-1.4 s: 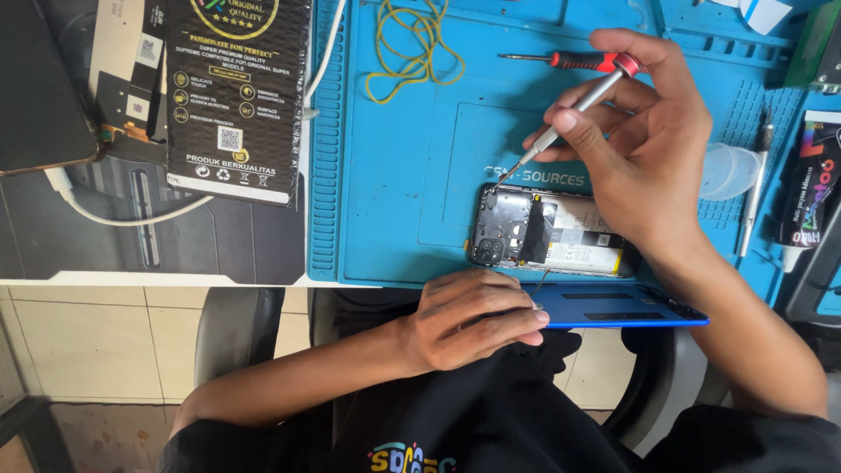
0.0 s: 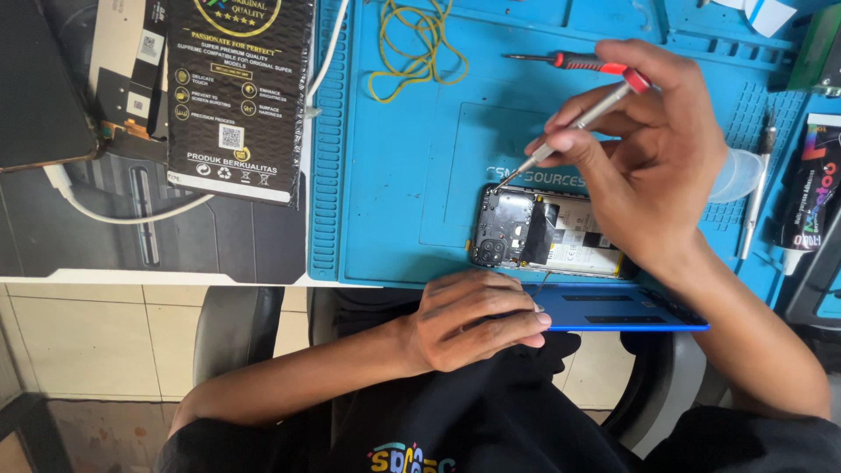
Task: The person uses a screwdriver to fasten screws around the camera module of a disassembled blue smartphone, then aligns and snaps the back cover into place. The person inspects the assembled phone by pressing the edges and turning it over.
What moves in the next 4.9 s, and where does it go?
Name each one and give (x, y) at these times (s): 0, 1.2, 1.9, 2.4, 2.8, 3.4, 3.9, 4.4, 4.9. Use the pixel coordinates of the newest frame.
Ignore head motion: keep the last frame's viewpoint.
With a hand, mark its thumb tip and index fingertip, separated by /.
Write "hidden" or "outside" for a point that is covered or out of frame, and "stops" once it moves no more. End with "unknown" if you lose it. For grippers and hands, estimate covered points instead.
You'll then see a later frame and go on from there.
silver screwdriver with red cap: (569, 130) (511, 195) hidden hidden (726, 200) (753, 254) (729, 203) (715, 211) (715, 211)
blue phone back cover: (611, 309) (612, 311) (610, 311) (609, 313) (594, 314) (590, 307) (566, 296) (577, 269) (567, 241)
left hand: (548, 344)/(548, 319) (549, 342)/(546, 317) (546, 338)/(542, 316) (538, 341)/(532, 317) (524, 342)/(519, 320) (505, 309)/(508, 304) (464, 290)/(476, 296) (484, 267)/(493, 241) (493, 238)/(507, 187)
right hand: (557, 129)/(611, 56) (521, 220)/(527, 188) (526, 243)/(521, 205) (523, 232)/(508, 202) (762, 214)/(763, 192) (763, 247)/(799, 222) (712, 179)/(753, 141) (729, 200)/(770, 163) (590, 298)/(605, 243)

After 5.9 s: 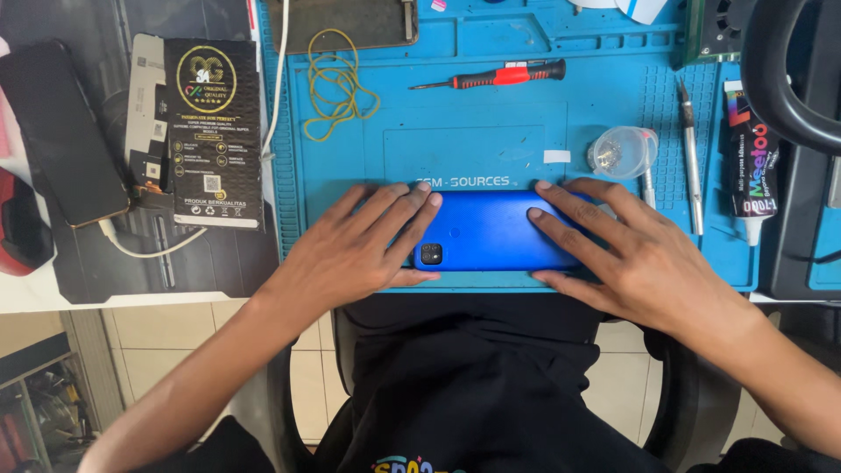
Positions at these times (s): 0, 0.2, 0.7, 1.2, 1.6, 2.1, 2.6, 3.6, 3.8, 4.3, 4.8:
smartphone body: (501, 230) (502, 228) (506, 205) (508, 192) (506, 195) (506, 218) (485, 217) (483, 240) (483, 241) (500, 251) (498, 238)
blue phone back cover: (501, 230) (502, 228) (505, 195) (507, 186) (506, 192) (506, 213) (485, 213) (482, 235) (482, 234) (498, 249) (497, 225)
left hand: (430, 277)/(432, 196) (438, 266)/(431, 198) (434, 222)/(432, 175) (415, 193)/(429, 163) (416, 192)/(426, 164) (438, 223)/(438, 200) (436, 209)/(439, 215) (419, 233)/(422, 209) (424, 237)/(425, 208) (462, 253)/(465, 237) (464, 238)/(453, 192)
right hand: (543, 282)/(540, 215) (544, 275)/(544, 209) (596, 203)/(599, 181) (600, 194)/(599, 171) (605, 195)/(600, 174) (597, 224)/(593, 202) (507, 242)/(521, 210) (549, 247)/(566, 231) (549, 246)/(566, 230) (553, 252)/(571, 238) (576, 243)/(593, 228)

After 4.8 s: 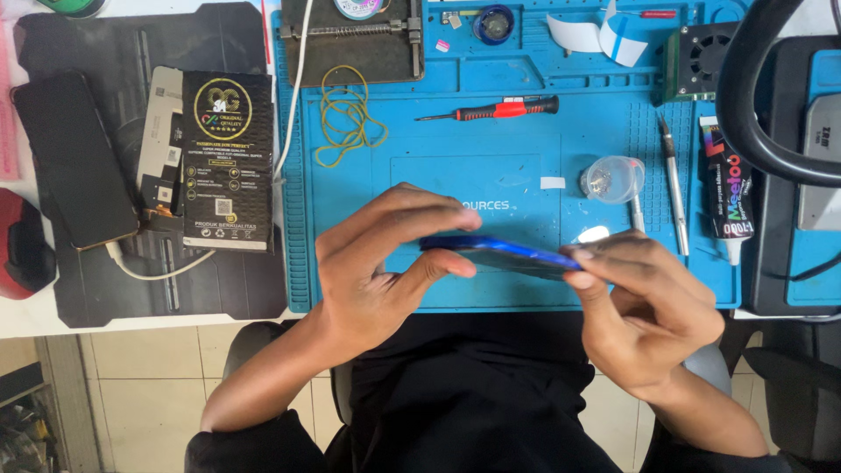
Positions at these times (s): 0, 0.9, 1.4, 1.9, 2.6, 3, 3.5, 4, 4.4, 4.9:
smartphone body: (503, 259) (535, 283) (540, 290) (571, 306) (590, 307) (537, 288) (598, 298) (572, 280) (551, 280) (544, 281)
blue phone back cover: (503, 247) (532, 267) (538, 270) (574, 304) (591, 306) (537, 285) (599, 297) (575, 275) (552, 278) (545, 277)
left hand: (474, 259)/(464, 216) (520, 331)/(554, 293) (532, 312)/(540, 297) (558, 329)/(571, 288) (587, 309)/(591, 293) (598, 329)/(608, 299) (568, 300)/(575, 280) (578, 319)/(586, 286) (507, 298)/(529, 272) (514, 298)/(532, 278)
right hand: (575, 263)/(592, 249) (547, 313)/(571, 272) (551, 313)/(577, 278) (577, 301)/(601, 274) (595, 310)/(621, 286) (617, 304)/(638, 293) (651, 285)/(651, 268) (639, 257)/(639, 244) (567, 305)/(577, 279) (564, 303)/(570, 286)

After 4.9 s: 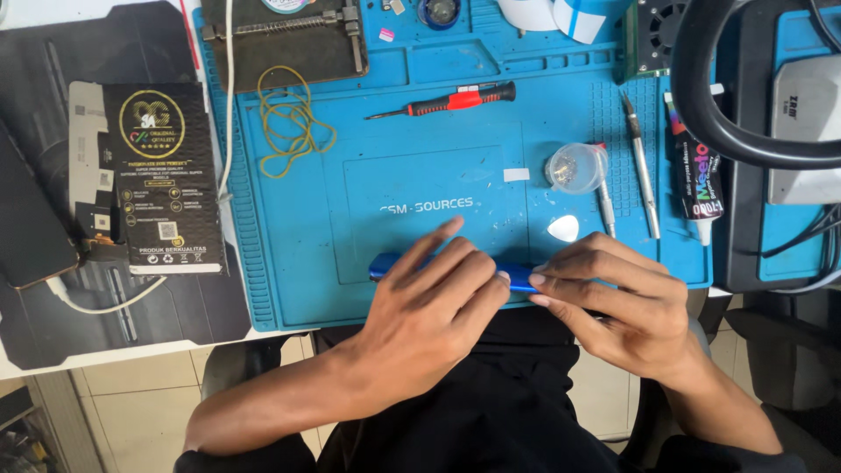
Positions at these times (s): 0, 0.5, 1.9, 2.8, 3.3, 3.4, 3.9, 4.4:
smartphone body: (513, 279) (472, 275) (448, 289) (544, 313) (618, 276) (616, 272) (517, 271) (494, 262)
blue phone back cover: (513, 275) (472, 271) (448, 280) (538, 297) (619, 271) (617, 267) (517, 267) (494, 255)
left hand: (482, 299)/(498, 278) (452, 294)/(450, 269) (437, 308)/(436, 296) (544, 354)/(543, 323) (554, 312)/(547, 275) (543, 308)/(541, 272) (472, 293)/(485, 270) (436, 277)/(430, 239)
right hand: (535, 298)/(540, 282) (501, 302)/(511, 267) (463, 313)/(469, 282) (586, 335)/(601, 308) (725, 248)/(710, 229) (704, 247)/(692, 227) (567, 283)/(577, 258) (573, 252)/(585, 242)

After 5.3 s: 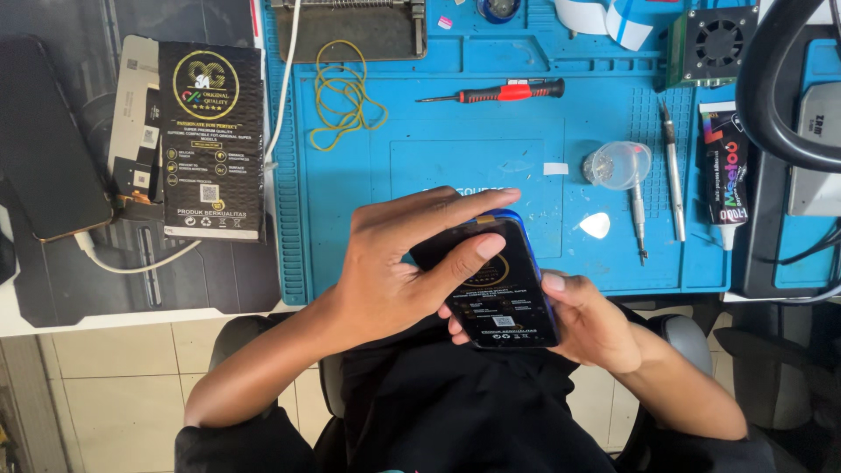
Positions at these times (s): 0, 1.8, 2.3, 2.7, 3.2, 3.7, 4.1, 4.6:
smartphone body: (497, 281) (538, 196) (560, 195) (545, 192) (489, 166) (495, 169) (486, 173) (473, 177)
blue phone back cover: (524, 236) (546, 196) (566, 194) (554, 191) (512, 134) (556, 144) (550, 138) (534, 147)
left hand: (497, 240)/(511, 188) (570, 405)/(620, 417) unknown
right hand: (546, 270)/(459, 280) (583, 256)/(553, 170) (585, 270)/(583, 165) (581, 285)/(562, 164) (527, 234)/(482, 157) (552, 207)/(496, 185) (544, 209)/(486, 204) (531, 213)/(477, 202)

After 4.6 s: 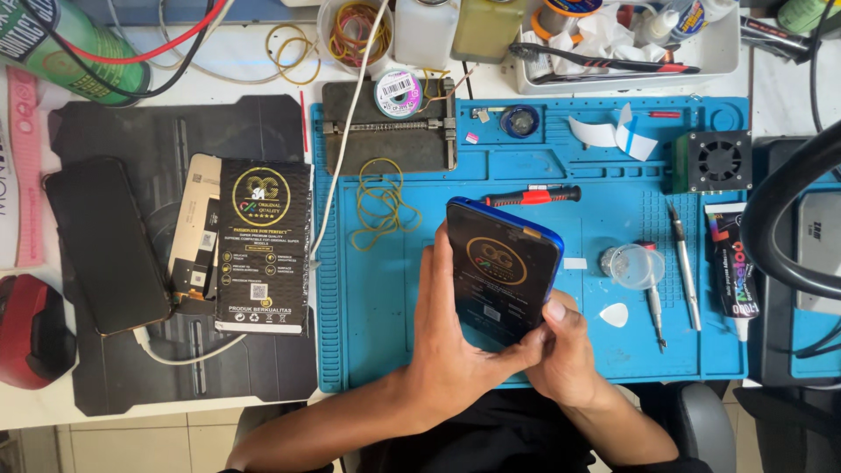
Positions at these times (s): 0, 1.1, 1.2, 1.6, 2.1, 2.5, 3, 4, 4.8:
smartphone body: (501, 273) (507, 264) (508, 264) (507, 266) (504, 266) (504, 269) (506, 266) (526, 319) (529, 298)
blue phone back cover: (557, 248) (567, 218) (569, 217) (569, 220) (565, 220) (566, 224) (557, 240) (547, 311) (591, 294)
left hand: (542, 331)/(446, 222) (545, 322)/(446, 222) (545, 321)/(445, 221) (545, 323)/(447, 224) (544, 324)/(445, 224) (546, 326)/(446, 225) (540, 339)/(462, 220) (543, 396)/(516, 243) (567, 352)/(493, 233)
right hand: (554, 302)/(500, 285) (560, 282)/(501, 265) (560, 282)/(500, 266) (559, 284)/(502, 269) (557, 285)/(499, 270) (556, 287)/(500, 271) (556, 302)/(504, 273) (548, 349)/(566, 331) (570, 324)/(585, 303)

